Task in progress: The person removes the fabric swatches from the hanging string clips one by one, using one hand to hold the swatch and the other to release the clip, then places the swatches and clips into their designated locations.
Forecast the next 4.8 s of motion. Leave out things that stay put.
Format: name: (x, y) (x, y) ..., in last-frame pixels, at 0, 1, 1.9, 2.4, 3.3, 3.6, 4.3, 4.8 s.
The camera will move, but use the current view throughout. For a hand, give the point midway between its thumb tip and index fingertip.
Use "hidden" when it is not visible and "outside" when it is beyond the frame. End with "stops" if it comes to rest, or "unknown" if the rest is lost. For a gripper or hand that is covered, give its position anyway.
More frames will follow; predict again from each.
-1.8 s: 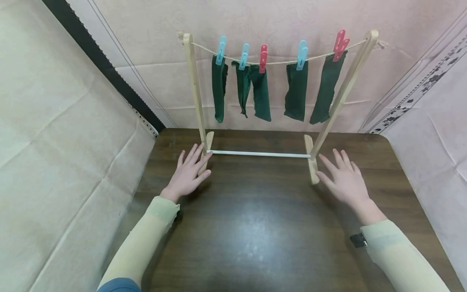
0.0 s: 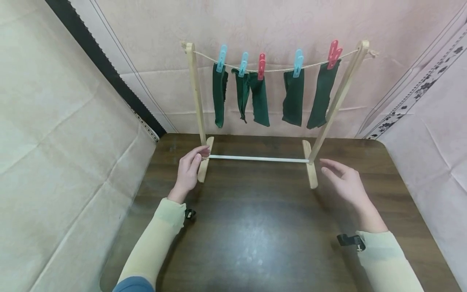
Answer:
left hand: (202, 151) (207, 126) (212, 111) (213, 106) (214, 114) (214, 116) (211, 119) (211, 119)
right hand: (320, 163) (289, 152) (259, 109) (245, 70) (234, 51) (227, 46) (222, 47) (222, 49)

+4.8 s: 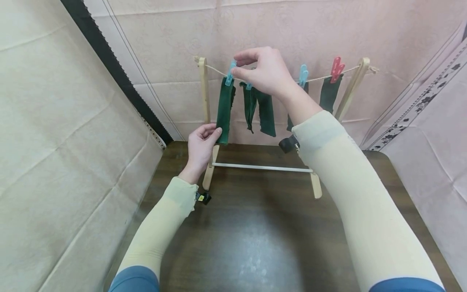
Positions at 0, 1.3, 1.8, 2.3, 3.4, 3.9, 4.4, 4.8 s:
dark green fabric swatch: (225, 110) (225, 112) (226, 112) (226, 112) (224, 138) (224, 138) (224, 141) (222, 145)
light blue clothespin: (231, 73) (232, 75) (232, 75) (233, 74) (237, 61) (235, 70) (237, 83) (238, 99)
left hand: (219, 127) (219, 129) (220, 129) (219, 129) (219, 132) (219, 133) (219, 136) (217, 139)
right hand: (232, 63) (230, 67) (231, 67) (234, 65) (237, 53) (236, 63) (238, 76) (241, 93)

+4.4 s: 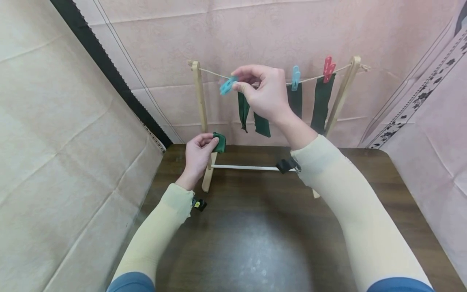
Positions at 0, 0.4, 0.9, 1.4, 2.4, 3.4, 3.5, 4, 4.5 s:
dark green fabric swatch: (220, 143) (218, 147) (217, 153) (220, 158) (213, 166) (203, 172) (203, 173) (201, 175) (191, 168)
light blue clothespin: (228, 85) (230, 100) (239, 126) (251, 142) (271, 163) (283, 176) (284, 177) stops
left hand: (215, 137) (213, 141) (213, 146) (216, 151) (209, 161) (197, 168) (197, 169) (192, 171) (183, 162)
right hand: (231, 79) (234, 95) (243, 122) (255, 140) (274, 160) (287, 173) (287, 174) stops

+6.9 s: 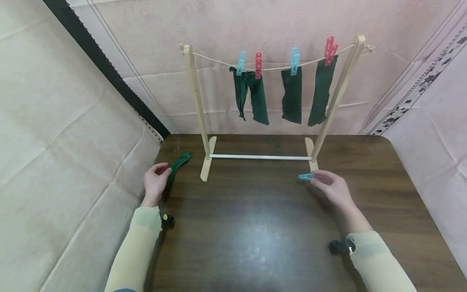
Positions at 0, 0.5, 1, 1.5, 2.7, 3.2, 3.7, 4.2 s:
light blue clothespin: (306, 176) (322, 177) (329, 176) (332, 178) stops
left hand: (167, 166) (173, 164) (177, 164) (181, 164) (184, 163) stops
right hand: (311, 176) (326, 176) (333, 177) (335, 179) (335, 181) (336, 179) stops

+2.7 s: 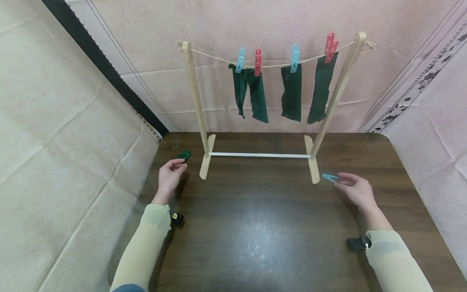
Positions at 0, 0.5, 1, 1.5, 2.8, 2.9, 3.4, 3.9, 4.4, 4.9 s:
left hand: (183, 161) (183, 162) (183, 161) (184, 160) (191, 150) (191, 149) (193, 146) (196, 140) (203, 132) (214, 124)
right hand: (334, 179) (335, 178) (336, 176) (338, 175) (339, 159) (339, 157) (340, 151) (342, 145) (340, 136) (321, 131)

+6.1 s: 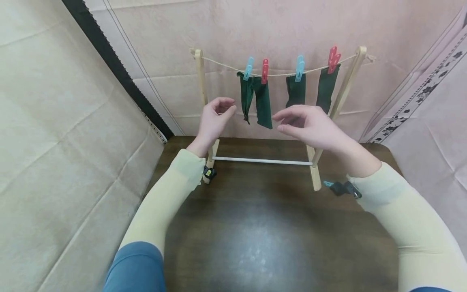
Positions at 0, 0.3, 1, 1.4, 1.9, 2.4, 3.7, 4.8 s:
left hand: (234, 104) (234, 93) (238, 85) stops
right hand: (275, 123) (274, 101) (270, 55) (258, 51) (250, 58) (250, 59) (246, 62) (250, 63)

